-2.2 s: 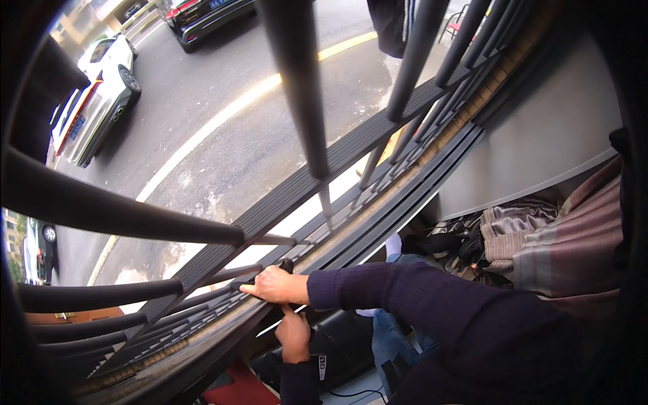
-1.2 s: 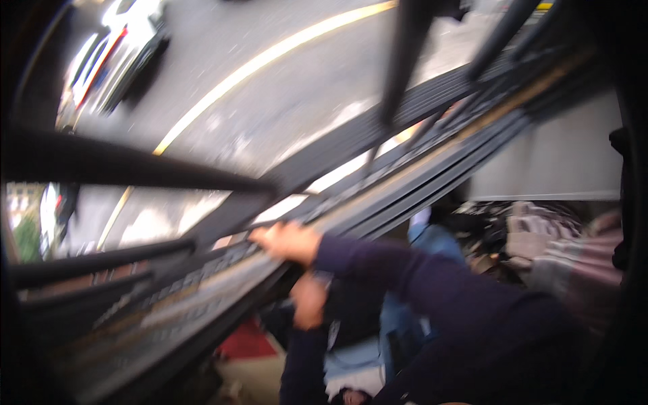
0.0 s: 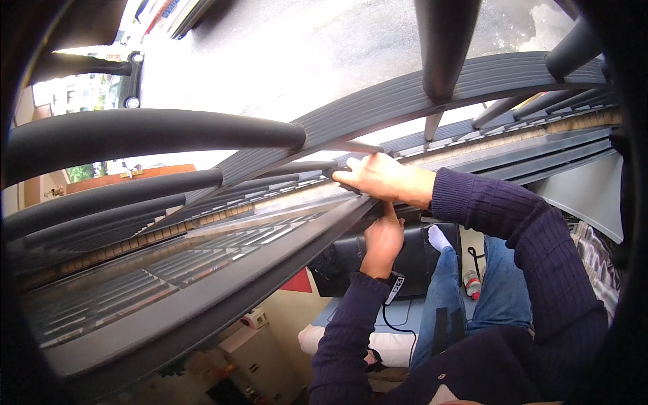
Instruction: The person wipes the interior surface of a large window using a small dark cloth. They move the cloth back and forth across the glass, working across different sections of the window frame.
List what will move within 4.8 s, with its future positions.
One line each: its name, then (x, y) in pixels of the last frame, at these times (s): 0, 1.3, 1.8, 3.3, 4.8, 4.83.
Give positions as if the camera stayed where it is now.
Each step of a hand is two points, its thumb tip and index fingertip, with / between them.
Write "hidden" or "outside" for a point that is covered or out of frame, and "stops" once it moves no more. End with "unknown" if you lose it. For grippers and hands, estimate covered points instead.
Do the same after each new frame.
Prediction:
small dark cloth: (341, 168) (330, 170) (335, 183) (329, 172) (329, 143) (330, 144)
left hand: (402, 222)/(379, 193) (398, 220)/(395, 221) (402, 221)/(382, 197) (401, 221)/(384, 213) (402, 219)/(390, 206) (402, 219)/(391, 208)
right hand: (355, 182)/(340, 173) (324, 157)/(323, 155) (338, 173)/(335, 171) (327, 183)/(332, 176) (312, 173)/(293, 166) (306, 172)/(287, 167)

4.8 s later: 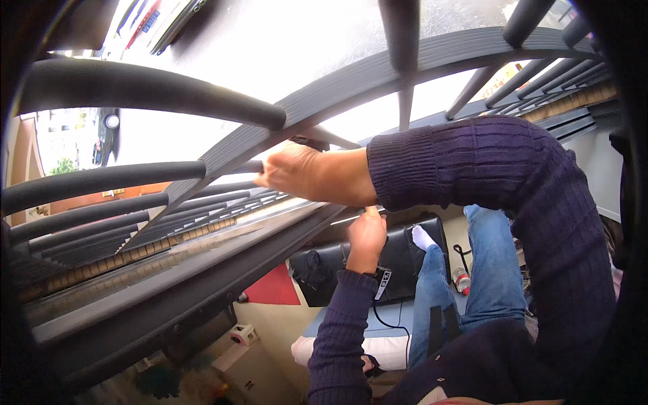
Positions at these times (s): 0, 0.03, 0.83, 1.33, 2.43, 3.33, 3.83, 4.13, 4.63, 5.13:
small dark cloth: (307, 144) (307, 144) (249, 204) (227, 185) (240, 175) (335, 176) (304, 131) (315, 133) (289, 145) (291, 130)
bunched black cloth: hidden hidden hidden hidden (360, 313) (357, 310) (356, 312) (366, 308) (383, 302) (390, 297)
left hand: (384, 217)/(371, 205) (384, 217)/(372, 207) (382, 221)/(373, 216) (386, 212)/(378, 198) (361, 290)/(336, 268) (358, 288)/(332, 264) (354, 288)/(330, 264) (365, 285)/(341, 259) (383, 279)/(353, 247) (390, 271)/(357, 236)
right hand: (292, 174)/(272, 168) (285, 173)/(267, 169) (276, 194)/(252, 185) (259, 191)/(224, 158) (268, 178)/(243, 158) (368, 190)/(343, 165) (334, 145)/(309, 106) (350, 153)/(322, 114) (328, 156)/(290, 126) (323, 154)/(294, 121)

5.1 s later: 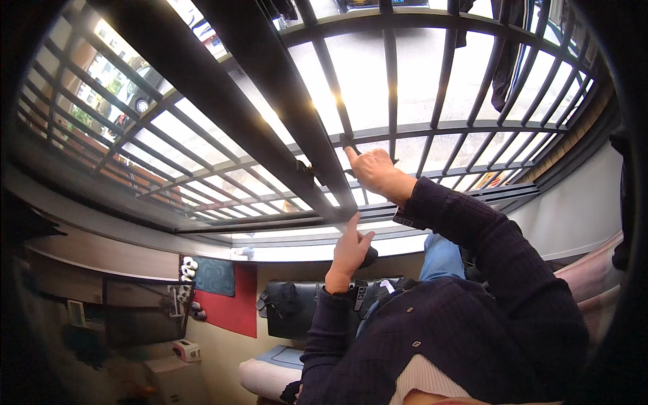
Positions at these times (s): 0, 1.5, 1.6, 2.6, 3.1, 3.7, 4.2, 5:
small dark cloth: (347, 148) (367, 148) (366, 150) (349, 148) (349, 145) (373, 143) (380, 138) (405, 139)
bunched black cloth: (369, 257) (377, 203) (378, 202) (369, 199) (369, 203) (371, 200) (370, 200) (374, 207)
left hand: (372, 234)/(357, 214) (378, 183)/(354, 169) (377, 182)/(354, 168) (372, 179)/(368, 169) (371, 183)/(368, 169) (374, 180)/(350, 161) (376, 180)/(348, 161) (376, 186)/(354, 171)
right hand: (357, 161)/(349, 146) (378, 155)/(367, 137) (375, 157)/(364, 138) (350, 159)/(352, 135) (352, 161)/(353, 135) (382, 161)/(374, 137) (383, 153)/(383, 138) (405, 154)/(411, 130)

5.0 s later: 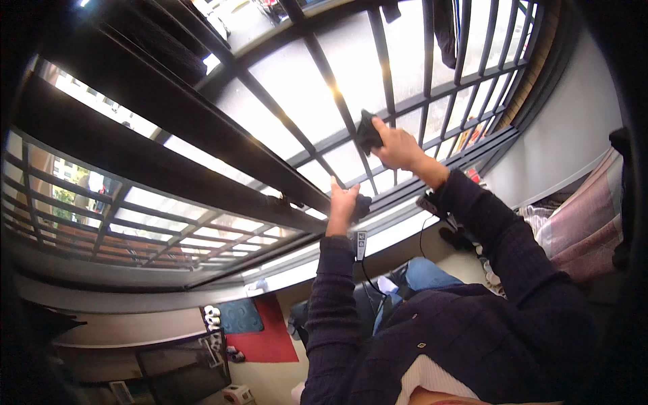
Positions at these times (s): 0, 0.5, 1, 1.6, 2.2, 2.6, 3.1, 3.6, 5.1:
small dark cloth: (368, 133) (352, 135) (347, 134) (363, 158) (343, 139) (345, 141) (375, 120) (387, 137) (412, 109)
bunched black cloth: (361, 207) (347, 202) (341, 203) (344, 206) (348, 203) (347, 204) (346, 204) (350, 209) (362, 213)
left hand: (357, 186)/(331, 178) (346, 174)/(314, 168) (341, 176)/(325, 170) (340, 180)/(308, 173) (344, 180)/(323, 173) (346, 178)/(314, 173) (342, 181)/(314, 175) (347, 184)/(322, 178) (361, 186)/(338, 182)
right hand: (372, 148)/(370, 122) (361, 150)/(356, 124) (351, 146)/(347, 128) (370, 168)/(361, 140) (348, 162)/(344, 134) (363, 159)/(351, 140) (385, 130)/(380, 114) (401, 145)/(390, 123) (422, 120)/(413, 98)

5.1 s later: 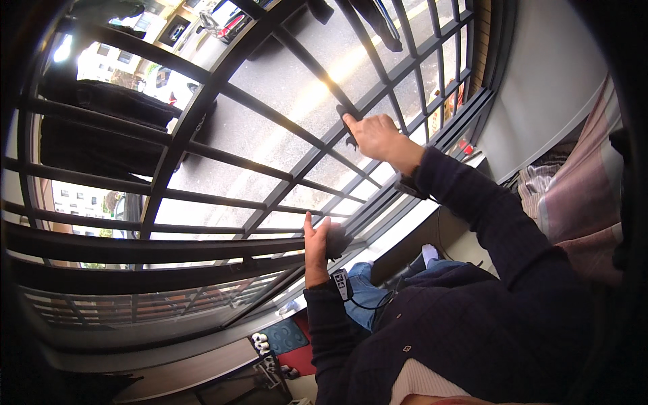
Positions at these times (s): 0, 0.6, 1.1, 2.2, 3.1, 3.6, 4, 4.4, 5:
small dark cloth: (349, 128) (369, 138) (362, 119) (367, 124) (399, 91) (388, 95) (390, 109) (394, 107) (421, 81)
bunched black cloth: (337, 240) (322, 233) (314, 204) (324, 237) (326, 248) (328, 211) (335, 202) (332, 201) (329, 203)
left hand: (325, 218)/(309, 215) (310, 209)/(292, 202) (302, 178)/(275, 174) (312, 209)/(284, 198) (312, 225)/(292, 217) (317, 188)/(301, 190) (323, 180)/(316, 180) (318, 181)/(316, 181) (316, 183)/(314, 181)
right hand: (364, 136)/(348, 115) (382, 149)/(370, 123) (374, 135)/(365, 104) (380, 135)/(368, 115) (410, 104)/(400, 82) (404, 108)/(390, 88) (396, 109)/(393, 98) (407, 116)/(395, 95) (430, 89)/(420, 63)

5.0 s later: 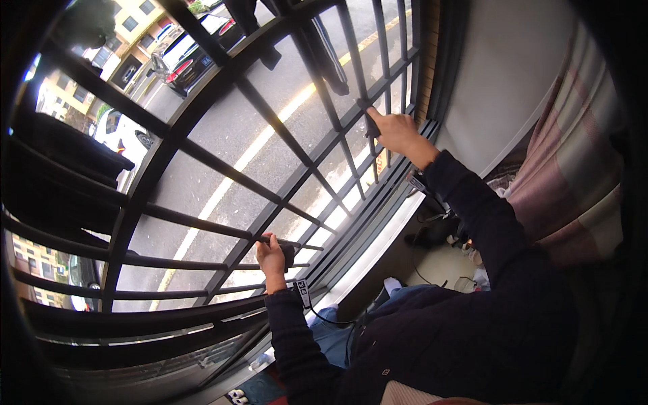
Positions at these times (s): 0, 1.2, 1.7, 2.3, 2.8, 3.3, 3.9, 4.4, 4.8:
small dark cloth: (371, 124) (366, 107) (357, 113) (374, 123) (381, 84) (395, 102) (397, 65) (405, 74) (409, 77)
right hand: (379, 130)/(369, 106) (373, 122)/(368, 97) (354, 140)/(354, 122) (384, 130)/(376, 105) (384, 100)/(380, 91) (405, 111)/(397, 89) (404, 77)/(397, 60) (407, 81)/(410, 67) (410, 83)/(411, 67)

